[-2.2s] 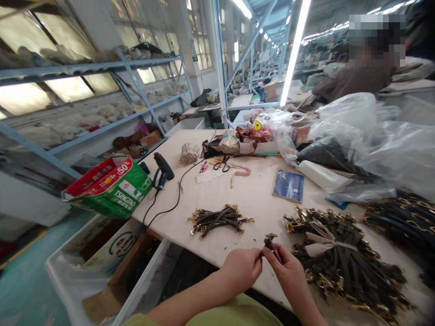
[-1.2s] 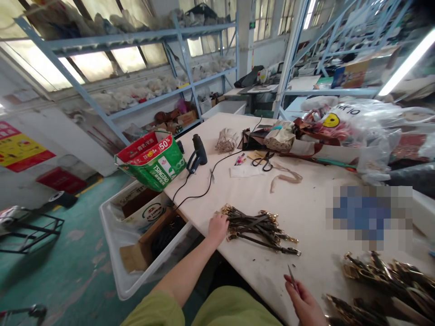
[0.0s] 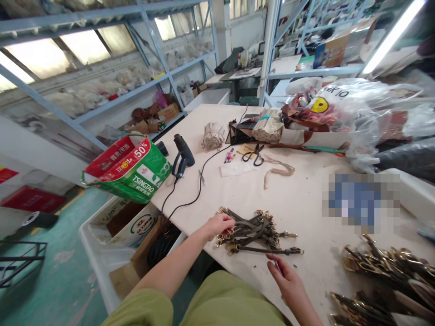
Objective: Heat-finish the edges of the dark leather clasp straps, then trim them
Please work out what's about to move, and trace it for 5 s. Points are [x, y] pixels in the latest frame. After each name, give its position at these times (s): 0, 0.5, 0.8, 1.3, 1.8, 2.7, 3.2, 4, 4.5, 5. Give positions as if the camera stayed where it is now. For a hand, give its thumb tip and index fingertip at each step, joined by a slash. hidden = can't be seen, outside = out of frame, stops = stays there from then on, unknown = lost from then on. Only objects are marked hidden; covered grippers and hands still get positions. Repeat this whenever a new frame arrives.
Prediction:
small metal thread snips: [276, 265] [292, 284] [307, 294] outside outside [294, 294] [304, 308] [318, 325] [319, 325] [314, 312]
dark leather clasp strap: [243, 223] [283, 261] [289, 269] [250, 240] [275, 272] [289, 279] [301, 286] [308, 301] [311, 306] [309, 299]
left hand: [235, 224]/[235, 226] [284, 290]/[288, 273] [289, 302]/[284, 270] [238, 256]/[239, 246] [268, 296]/[265, 282] [289, 303]/[281, 290] [300, 314]/[291, 300] outside/[298, 315] outside/[297, 310] [301, 315]/[297, 304]
right hand: [268, 263]/[267, 257] [284, 281]/[277, 274] [298, 290]/[292, 293] unknown

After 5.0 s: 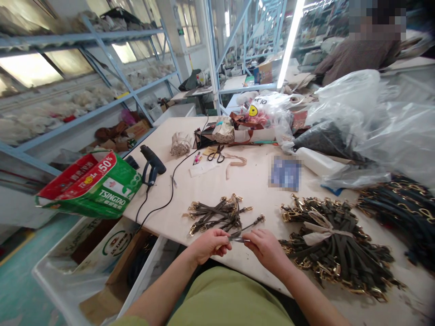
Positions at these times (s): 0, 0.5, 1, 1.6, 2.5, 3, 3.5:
small metal thread snips: [240, 240] [237, 237] [244, 242] [257, 255] [256, 257] [242, 246] [249, 250]
dark leather clasp strap: [235, 233] [230, 231] [234, 241] [219, 226] hidden hidden hidden
left hand: [229, 242]/[230, 239] [226, 240]/[226, 237] [229, 250]/[230, 245] [210, 235]/[209, 238] [221, 226]/[219, 223] [225, 232]/[224, 225] [200, 226]/[201, 218]
right hand: [246, 243]/[243, 240] [241, 240]/[238, 238] [248, 247]/[244, 243] [261, 263]/[258, 256] [257, 266]/[257, 261] [244, 254]/[244, 250] [250, 259]/[250, 256]

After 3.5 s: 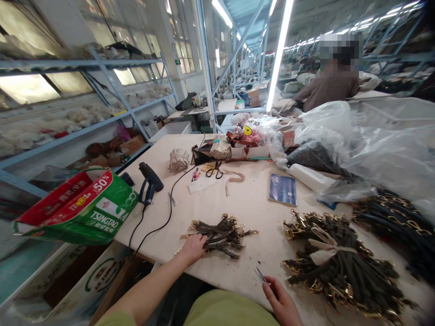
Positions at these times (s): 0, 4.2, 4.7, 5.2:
black and blue heat gun: [150, 180] hidden hidden [248, 182]
loose bunch of dark clasp straps: [217, 236] [235, 210] stops
right hand: [264, 286]/[263, 282] [196, 216]/[199, 203] unknown

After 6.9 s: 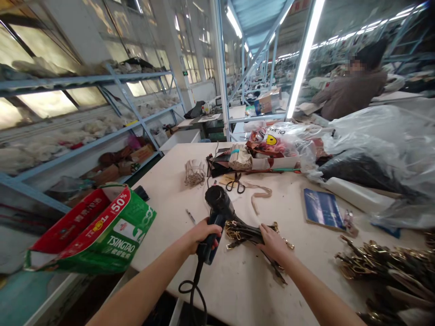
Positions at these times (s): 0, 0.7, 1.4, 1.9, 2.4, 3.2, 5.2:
black and blue heat gun: [217, 214] [230, 220] [206, 261] [208, 247] [216, 246] [229, 244] [210, 255]
loose bunch of dark clasp straps: [257, 237] [266, 267] [272, 265] [273, 248] [274, 263] [273, 261] [283, 253]
left hand: [222, 233]/[220, 226] [234, 241]/[230, 235] [205, 295]/[204, 284] [208, 279]/[208, 269] unknown
right hand: [260, 245]/[259, 226] [274, 272]/[262, 257] [275, 278]/[267, 272] [273, 254]/[265, 240] [277, 280]/[270, 254] [273, 245]/[265, 237] [279, 240]/[276, 243]

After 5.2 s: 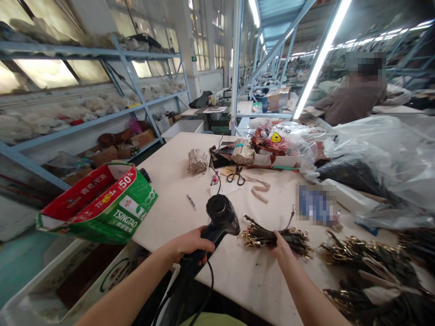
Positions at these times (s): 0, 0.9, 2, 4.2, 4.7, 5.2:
black and blue heat gun: [217, 225] [240, 224] [235, 215] [258, 216] hidden hidden
loose bunch of dark clasp straps: [274, 239] [275, 237] [284, 227] [281, 220] [291, 229] [284, 225]
left hand: [215, 249]/[215, 237] [236, 245]/[235, 235] [237, 239]/[235, 228] [265, 231]/[262, 232] unknown
right hand: [274, 224]/[270, 227] [280, 244]/[275, 224] [283, 228]/[276, 219] [297, 232]/[292, 220] [321, 273]/[312, 256] [327, 294]/[314, 275]

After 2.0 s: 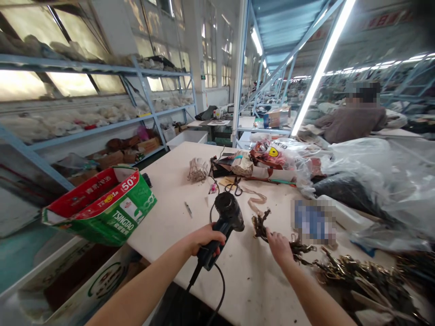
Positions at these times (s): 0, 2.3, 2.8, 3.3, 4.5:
black and blue heat gun: [225, 220] [247, 224] hidden hidden [161, 208]
left hand: [225, 242]/[224, 233] [253, 239]/[250, 240] unknown
right hand: [275, 240]/[268, 231] [288, 246]/[284, 233] [307, 287]/[300, 270] [309, 307]/[299, 287] [216, 262]/[216, 248]

